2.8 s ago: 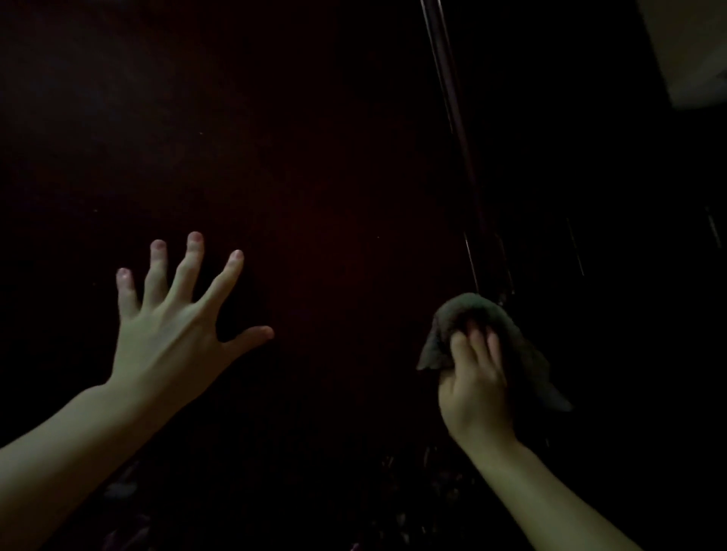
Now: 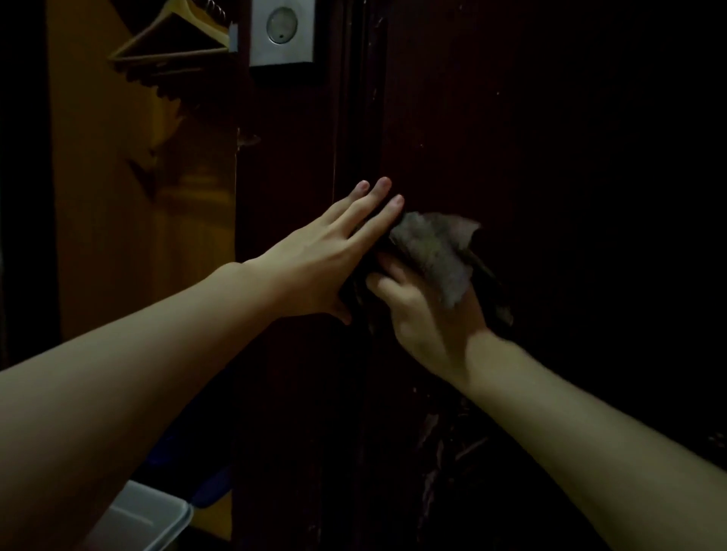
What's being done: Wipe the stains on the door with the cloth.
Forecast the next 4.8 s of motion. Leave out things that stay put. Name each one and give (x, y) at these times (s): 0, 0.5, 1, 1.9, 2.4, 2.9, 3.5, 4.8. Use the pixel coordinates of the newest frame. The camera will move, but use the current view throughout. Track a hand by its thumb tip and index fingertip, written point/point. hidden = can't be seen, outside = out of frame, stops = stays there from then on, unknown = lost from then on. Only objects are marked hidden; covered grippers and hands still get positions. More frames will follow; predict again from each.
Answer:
gray-green cleaning cloth: hidden (547, 238) (593, 291) outside outside outside outside (579, 431)

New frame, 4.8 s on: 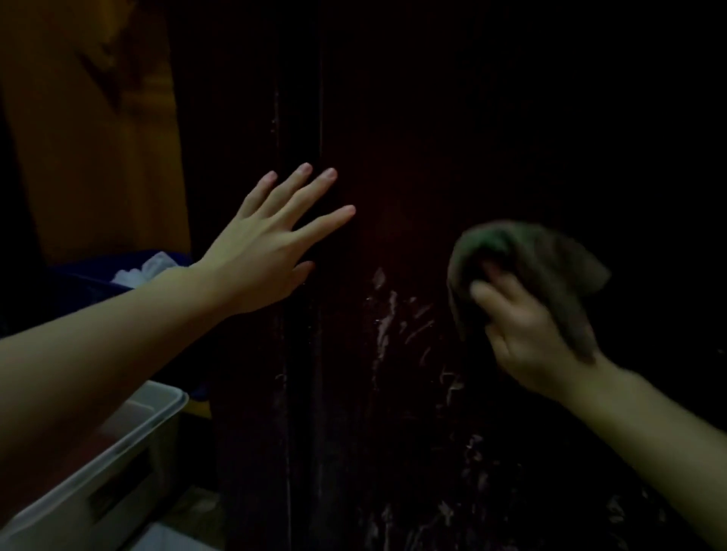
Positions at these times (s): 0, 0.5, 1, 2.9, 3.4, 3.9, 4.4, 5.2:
gray-green cleaning cloth: (523, 267) (417, 320) (328, 364) (299, 385) (353, 337) (440, 293) (575, 306) outside

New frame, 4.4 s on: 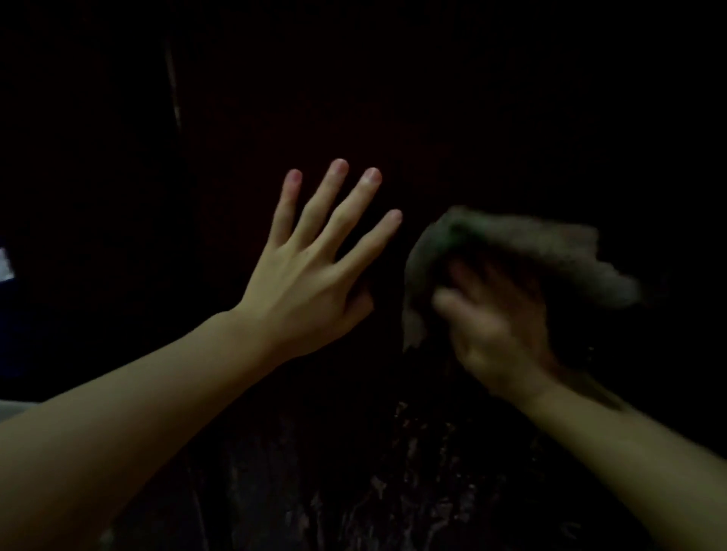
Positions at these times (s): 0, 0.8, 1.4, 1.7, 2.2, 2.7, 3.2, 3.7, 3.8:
gray-green cleaning cloth: (500, 248) (641, 351) outside (702, 384) outside outside (707, 374) outside outside
left hand: (364, 282)/(387, 205) (541, 283)/(572, 207) (599, 294)/(640, 212) (605, 297)/(644, 213) (610, 299)/(650, 213) (616, 306)/(699, 209) (599, 314)/(654, 232) (568, 379)/(617, 320) (566, 381)/(618, 323)
right hand: (448, 298)/(428, 282) (597, 367)/(577, 321) (706, 252)/(684, 227) (674, 417)/(665, 387) (709, 418)/(700, 390) (720, 368)/(724, 322) (670, 376)/(669, 386) (694, 374)/(701, 368) (689, 391)/(676, 387)

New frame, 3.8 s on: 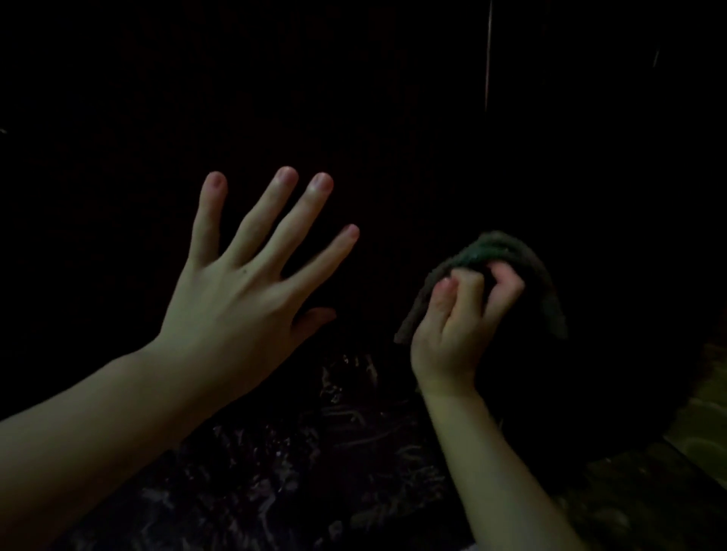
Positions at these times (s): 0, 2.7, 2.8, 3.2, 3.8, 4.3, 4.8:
gray-green cleaning cloth: (485, 264) hidden hidden hidden outside outside outside

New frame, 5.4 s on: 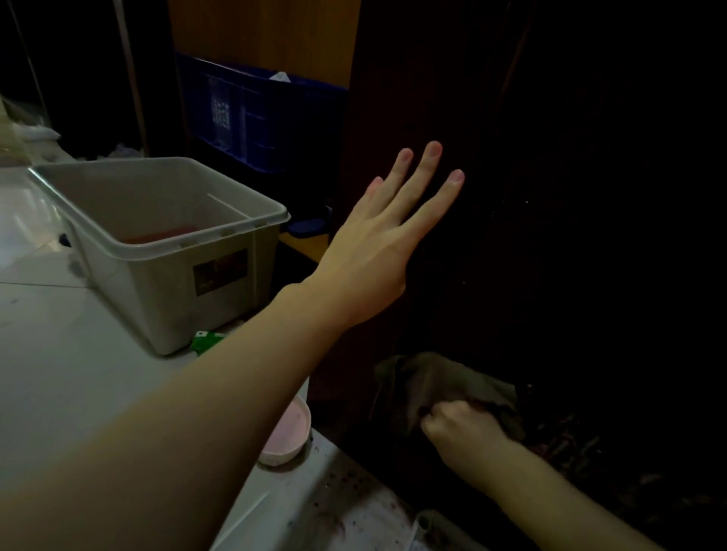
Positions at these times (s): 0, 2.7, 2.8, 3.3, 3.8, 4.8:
gray-green cleaning cloth: (437, 386) hidden hidden hidden (676, 433) outside
left hand: (398, 247)/(449, 173) (416, 346)/(480, 301) (423, 349)/(484, 307) (445, 374)/(516, 311) (437, 374)/(513, 310) (534, 416)/(645, 347)

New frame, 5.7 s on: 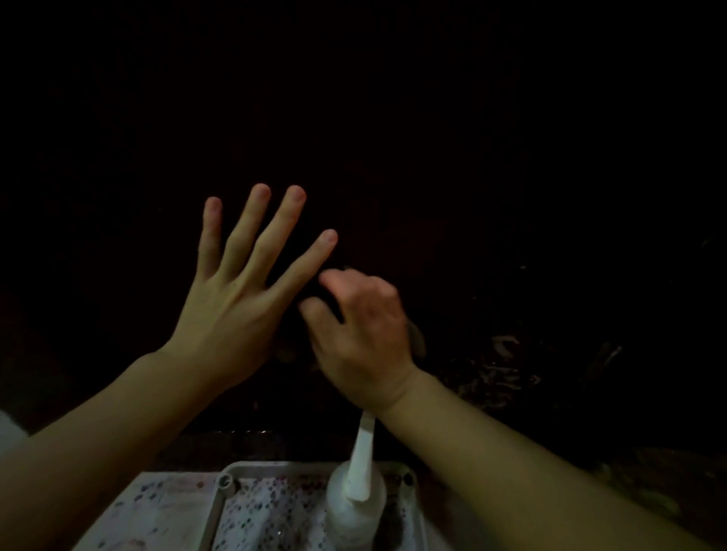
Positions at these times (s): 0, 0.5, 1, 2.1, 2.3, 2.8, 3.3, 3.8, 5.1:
gray-green cleaning cloth: (411, 337) (459, 286) (479, 262) (608, 202) (569, 322) (618, 296) (615, 305) (588, 341) (506, 373)
left hand: (314, 309)/(321, 222) (400, 295)/(409, 191) (412, 288)/(426, 181) (516, 276)/(514, 172) (501, 285)/(514, 175) (548, 275)/(550, 166) (530, 299)/(566, 212) (469, 327)/(507, 255) (475, 335)/(493, 272)
right hand: (308, 302)/(304, 286) (434, 317)/(416, 296) (453, 287)/(430, 262) (589, 228)/(614, 193) (545, 330)/(571, 321) (620, 309)/(630, 305) (622, 315)/(633, 308) (593, 359)/(608, 345) (485, 381)/(495, 386)

